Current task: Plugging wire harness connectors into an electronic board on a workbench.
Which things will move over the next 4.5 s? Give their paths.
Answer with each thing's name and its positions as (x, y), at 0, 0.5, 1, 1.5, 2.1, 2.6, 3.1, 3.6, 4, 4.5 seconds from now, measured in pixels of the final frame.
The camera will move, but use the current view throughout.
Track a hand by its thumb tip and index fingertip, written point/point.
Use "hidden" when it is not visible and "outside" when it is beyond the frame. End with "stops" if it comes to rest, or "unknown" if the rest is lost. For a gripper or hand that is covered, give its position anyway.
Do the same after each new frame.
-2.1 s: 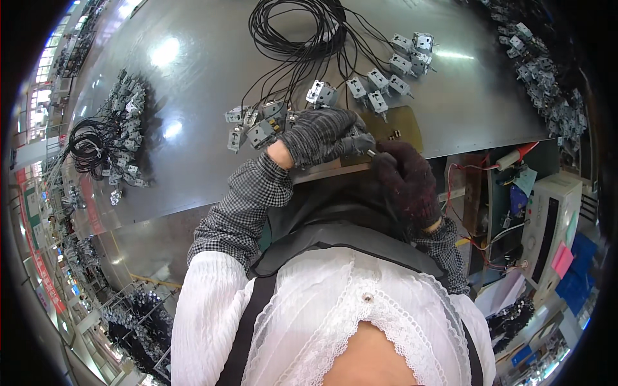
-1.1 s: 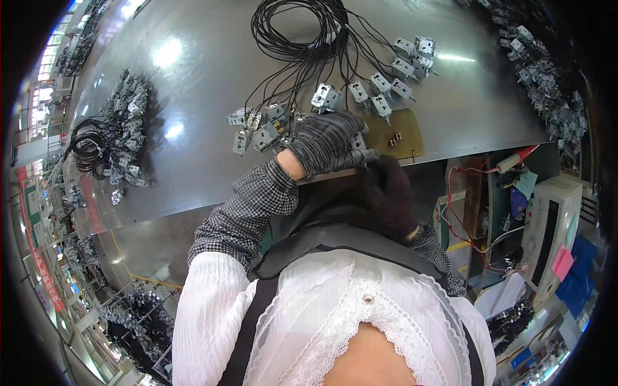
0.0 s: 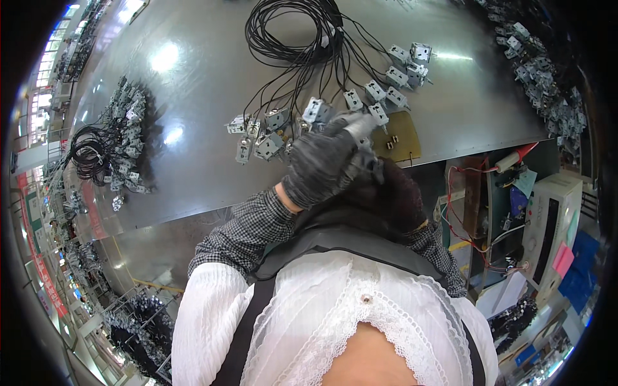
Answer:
metal connector with black lead: (363, 143) (371, 125) (379, 126) stops
metal connector with black lead: (315, 111) (341, 115) (359, 134) (357, 135) (359, 143) (363, 138) (363, 132) (373, 120) (382, 111) (372, 126)
metal connector with black lead: hidden hidden hidden hidden hidden hidden hidden (339, 127) (347, 126) (355, 136)
left hand: (369, 162)/(366, 119) (345, 127)/(355, 87) (361, 146)/(352, 126) (366, 143)/(352, 124) (369, 157)/(355, 129) (375, 152)/(354, 127) (344, 148)/(335, 111) (334, 139)/(342, 112) (348, 139)/(343, 113) (361, 149)/(351, 125)
right hand: (392, 164)/(370, 164) (393, 145)/(370, 140) (396, 145)/(391, 136) (366, 171)/(372, 153) (364, 179)/(369, 166) (372, 177)/(371, 166) (392, 165)/(372, 163) (387, 144)/(369, 139) (397, 133)/(381, 126) (382, 164)/(381, 155)

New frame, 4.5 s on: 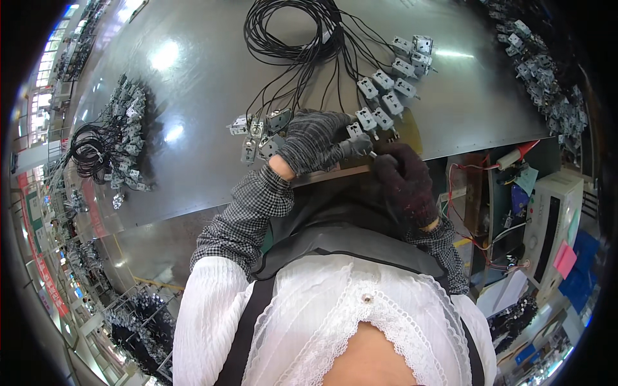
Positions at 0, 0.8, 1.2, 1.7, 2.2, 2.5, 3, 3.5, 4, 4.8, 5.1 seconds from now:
metal connector with black lead: (354, 132) (358, 134) (363, 131) (357, 123) (391, 93) (386, 83) (361, 101) stops
metal connector with black lead: hidden hidden hidden hidden (327, 154) (343, 140) (353, 137) (355, 138) (358, 127) (361, 138) (363, 135)
left hand: (361, 145)/(351, 121) (368, 149)/(353, 125) (367, 145)/(355, 124) (354, 164)/(340, 122) (333, 163)/(331, 124) (354, 148)/(344, 113) (357, 142)/(357, 113) (370, 152)/(355, 127) (372, 138)/(349, 124) (371, 151)/(354, 127) (375, 148)/(356, 123)
right hand: (382, 161)/(381, 151) (367, 172)/(370, 158) (370, 171)/(367, 164) (387, 153)/(366, 155) (411, 118)/(391, 106) (396, 109)/(381, 97) (377, 120)/(366, 108) (387, 146)/(385, 138) (371, 165)/(375, 150) (367, 173)/(372, 161) (363, 178)/(374, 155)

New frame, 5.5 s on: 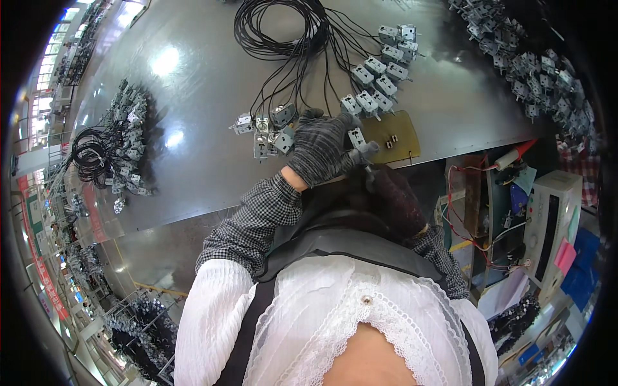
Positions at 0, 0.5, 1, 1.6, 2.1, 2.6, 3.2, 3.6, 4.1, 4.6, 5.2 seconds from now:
metal connector with black lead: (356, 138) (374, 122) (375, 123) (368, 135) (368, 135) (368, 135) (368, 135) (368, 135) (368, 135) (368, 135) hidden
metal connector with black lead: hidden hidden hidden (343, 135) (352, 132) (361, 135) (357, 136) (355, 135) (359, 138) (360, 135) (364, 114)
left hand: (367, 148)/(353, 126) (327, 128)/(326, 105) (339, 133)/(333, 108) (357, 139)/(348, 127) (365, 140)/(348, 123) (358, 146)/(350, 125) (354, 149)/(348, 125) (353, 147)/(344, 127) (358, 153)/(347, 128) (360, 150)/(345, 125) (342, 139)/(341, 114)
right hand: (378, 171)/(360, 170) (387, 146)/(371, 138) (385, 145)/(372, 138) (400, 131)/(393, 124) (367, 165)/(371, 151) (364, 173)/(354, 162) (356, 183)/(353, 166) (355, 178)/(350, 166) (361, 177)/(366, 161) (354, 183)/(362, 160) (371, 144)/(355, 135)

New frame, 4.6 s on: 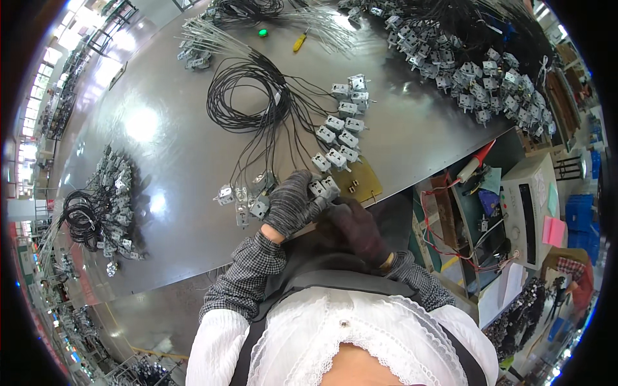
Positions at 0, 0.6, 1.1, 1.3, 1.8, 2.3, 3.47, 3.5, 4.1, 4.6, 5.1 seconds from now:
metal connector with black lead: (318, 189) (317, 172) (329, 155) (315, 167) (315, 167) (315, 167) (315, 167) (315, 167) hidden hidden hidden
metal connector with black lead: hidden hidden (305, 188) (314, 187) (313, 187) (318, 193) (332, 168) stops
metal connector with black lead: hidden hidden hidden (289, 169) (289, 169) (289, 169) (300, 167) (301, 168) (319, 190) (319, 191) (324, 191)
left hand: (329, 199)/(313, 178) (310, 192)/(307, 170) (319, 196)/(310, 175) (328, 196)/(318, 183) (324, 189)/(316, 176) (333, 200)/(322, 181) (300, 182)/(295, 152) (301, 181)/(297, 152) (330, 195)/(317, 182) (328, 198)/(319, 179) (338, 200)/(320, 179)
right hand: (327, 229)/(331, 207) (336, 192)/(322, 186) (355, 171)/(346, 164) (352, 184)/(348, 174) (335, 214)/(336, 197) (334, 225)/(335, 209) (334, 205)/(319, 205) (329, 205)/(316, 204) (349, 209)/(347, 199) (340, 215)/(332, 213) (340, 216)/(340, 210)

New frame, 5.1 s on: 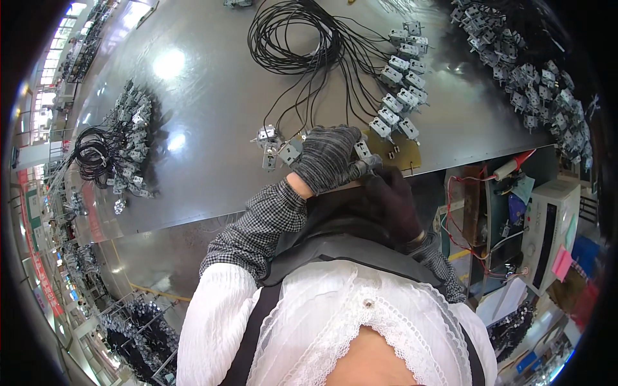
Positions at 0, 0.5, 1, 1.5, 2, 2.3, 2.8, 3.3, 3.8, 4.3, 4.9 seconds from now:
metal connector with black lead: (362, 151) (366, 148) (351, 134) (388, 115) (377, 120) stops
metal connector with black lead: hidden hidden (322, 140) (360, 150) (350, 149) (329, 131) (351, 146) (356, 147) (357, 153) (360, 150) (360, 143)
left hand: (373, 163)/(358, 137) (374, 161)/(365, 121) (344, 160)/(327, 113) (369, 166)/(357, 131) (359, 169)/(349, 130) (333, 146)/(319, 116) (353, 143)/(354, 134) (363, 154)/(357, 137) (367, 165)/(358, 140) (371, 161)/(357, 139) (339, 174)/(343, 141)
right hand: (371, 181)/(371, 175) (396, 167)/(370, 165) (366, 168)/(360, 160) (411, 145)/(392, 136) (404, 146)/(389, 134) (356, 171)/(354, 154) (395, 146)/(390, 138) (368, 178)/(373, 165) (364, 190)/(366, 179) (370, 183)/(379, 166) (384, 165)/(362, 163)

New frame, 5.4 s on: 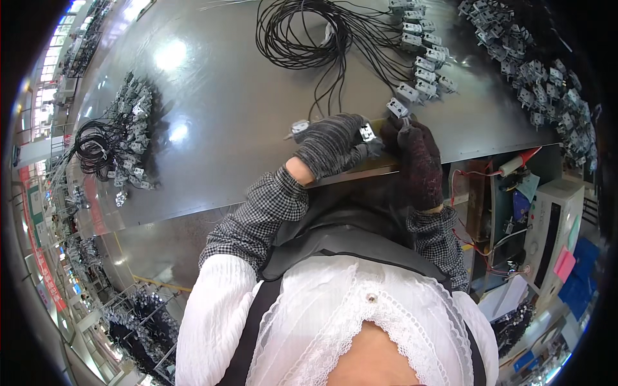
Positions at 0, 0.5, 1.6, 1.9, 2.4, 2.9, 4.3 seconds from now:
metal connector with black lead: (397, 107) (385, 115) stops
metal connector with black lead: (366, 132) (362, 136) (366, 141) (368, 138) (369, 130) (383, 122) (383, 122)
metal connector with black lead: hidden hidden hidden hidden (341, 148) (360, 134) (367, 134)
left hand: (374, 147)/(366, 123) (370, 146)/(361, 127) (375, 153)/(362, 128) (376, 150)/(361, 128) (345, 159)/(348, 124) (362, 144)/(356, 125) (379, 152)/(364, 123)
right hand: (414, 131)/(396, 122) (375, 175)/(375, 163) (374, 174)/(380, 165) (373, 175)/(380, 159) (392, 159)/(368, 158) (393, 153)/(387, 148) (384, 173)/(371, 166)

